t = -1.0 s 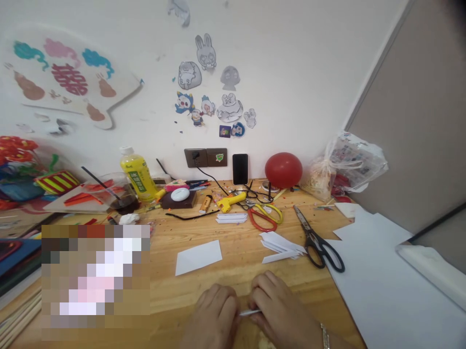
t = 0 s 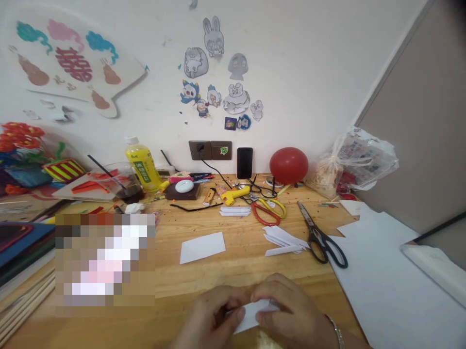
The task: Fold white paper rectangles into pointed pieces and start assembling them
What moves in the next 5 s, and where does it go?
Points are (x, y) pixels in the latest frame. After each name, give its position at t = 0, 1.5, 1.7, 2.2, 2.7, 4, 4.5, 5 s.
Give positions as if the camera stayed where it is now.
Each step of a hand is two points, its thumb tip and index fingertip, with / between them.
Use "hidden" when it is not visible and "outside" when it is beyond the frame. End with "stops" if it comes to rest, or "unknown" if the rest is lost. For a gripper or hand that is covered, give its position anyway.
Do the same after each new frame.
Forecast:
folded white paper strip: (252, 313) (248, 318) (249, 309) (246, 311) (257, 289) (246, 290) (251, 295) (247, 287)
left hand: (239, 310)/(247, 311) (253, 314)/(243, 319) (247, 308)/(241, 316) (235, 311)/(234, 326) (232, 294)/(230, 299) (234, 295)/(232, 322) (234, 296)/(242, 331) (232, 283)/(226, 316)
right hand: (259, 311)/(252, 309) (259, 323)/(245, 326) (255, 321)/(246, 301) (260, 308)/(250, 317) (268, 289)/(285, 312) (267, 275)/(272, 290) (266, 284)/(271, 293) (263, 278)/(273, 290)

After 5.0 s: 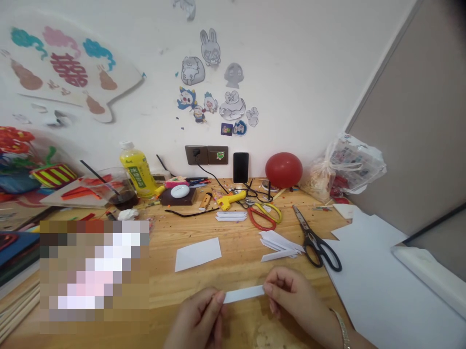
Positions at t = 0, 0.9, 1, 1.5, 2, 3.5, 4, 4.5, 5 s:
folded white paper strip: (244, 294) (279, 242) (276, 241) hidden hidden hidden hidden hidden hidden
white paper rectangle: (198, 254) (203, 259) (206, 258) (242, 316) (248, 325) (251, 307) (254, 309) stops
left hand: (229, 290)/(223, 325) (197, 271)/(199, 274) (196, 270)/(201, 275) (242, 302)/(236, 305) (248, 321)/(258, 320) (254, 317)/(248, 347) (252, 318)/outside (247, 334)/(260, 313) (247, 335)/(259, 327)
right hand: (260, 284)/(270, 296) (293, 248)/(287, 239) (287, 255)/(281, 247) (259, 303)/(255, 307) (255, 321)/(257, 312) (266, 273)/(275, 292) (266, 273)/(273, 293) (268, 277)/(273, 295) (267, 278)/(275, 299)

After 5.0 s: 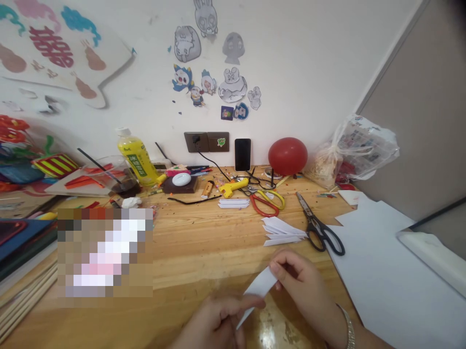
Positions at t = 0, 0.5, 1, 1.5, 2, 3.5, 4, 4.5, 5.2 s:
white paper rectangle: (257, 292) (258, 289) (261, 292) (256, 289) (253, 290) (247, 282) (248, 276) (244, 273) (248, 277)
right hand: (268, 261)/(276, 280) (259, 283)/(262, 302) (263, 279)/(278, 319) (269, 263)/(280, 299) (269, 263)/(284, 300) (256, 308)/(246, 292) (260, 299)/(259, 305) (254, 293)/(259, 298) (263, 302)/(262, 303)

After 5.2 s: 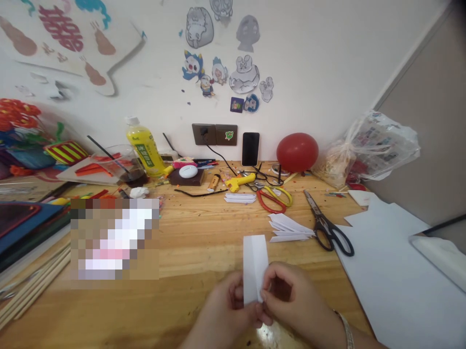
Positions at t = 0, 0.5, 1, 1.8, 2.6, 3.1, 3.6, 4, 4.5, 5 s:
white paper rectangle: (255, 271) (256, 275) (252, 274) (261, 302) (271, 315) (272, 321) (274, 323) (272, 322) (271, 322) (268, 294)
left hand: (276, 307)/(262, 293) (275, 312)/(263, 293) (266, 299)/(262, 289) (252, 276)/(241, 260) (253, 277)/(251, 300) (262, 284)/(251, 303) (262, 288)/(252, 309) (258, 289)/(250, 309) (263, 288)/(250, 314) (273, 302)/(265, 310)
right hand: (269, 296)/(268, 297) (269, 300)/(261, 291) (266, 284)/(256, 274) (264, 296)/(256, 287) (265, 284)/(253, 290) (258, 293)/(257, 289) (257, 294)/(257, 290) (259, 291)/(256, 285) (263, 291)/(257, 284) (269, 266)/(266, 269)

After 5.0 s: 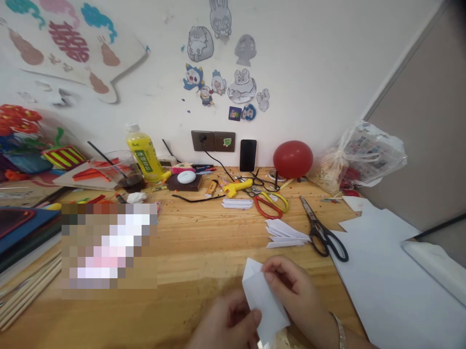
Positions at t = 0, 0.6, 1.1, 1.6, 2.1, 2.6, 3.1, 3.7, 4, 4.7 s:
white paper rectangle: (264, 301) (240, 274) (244, 275) (247, 277) (247, 280) (246, 280) (254, 295) (264, 320) (266, 321) (264, 325)
left hand: (268, 308)/(261, 318) (255, 291)/(245, 274) (253, 302)/(249, 283) (268, 303)/(258, 297) (266, 313)/(255, 295) (260, 316)/(257, 294) (240, 285)/(235, 300) (247, 292)/(243, 319) (250, 295)/(243, 315) (255, 294)/(242, 322)
right hand: (265, 273)/(262, 275) (260, 298)/(248, 307) (254, 303)/(249, 312) (254, 300)/(260, 293) (252, 303)/(259, 293) (255, 291)/(254, 284) (271, 286)/(267, 287) (256, 297)/(254, 303) (257, 292)/(249, 288) (255, 296)/(249, 294)

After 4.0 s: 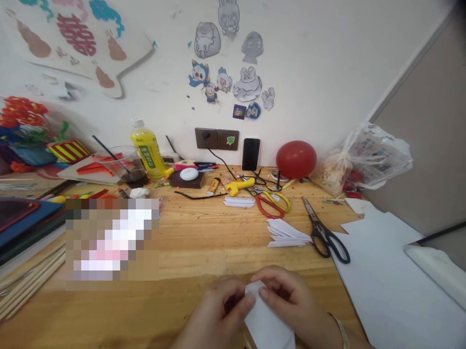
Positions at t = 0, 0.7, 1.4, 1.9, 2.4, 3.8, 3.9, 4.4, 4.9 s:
white paper rectangle: (267, 319) (264, 323) (268, 320) (268, 318) (272, 325) (270, 329) stops
left hand: (251, 293)/(244, 312) (256, 292)/(242, 320) (259, 287)/(250, 317) (259, 288)/(248, 316) (256, 292)/(248, 325) (253, 296)/(250, 320) (252, 295)/(250, 320) (259, 301)/(253, 326) (251, 297)/(244, 329)
right hand: (257, 290)/(250, 286) (256, 294)/(250, 292) (258, 290)/(249, 299) (257, 300)/(253, 297) (255, 299)/(257, 294) (254, 293)/(254, 294) (255, 294)/(254, 294) (253, 297)/(253, 298) (267, 295)/(259, 287)

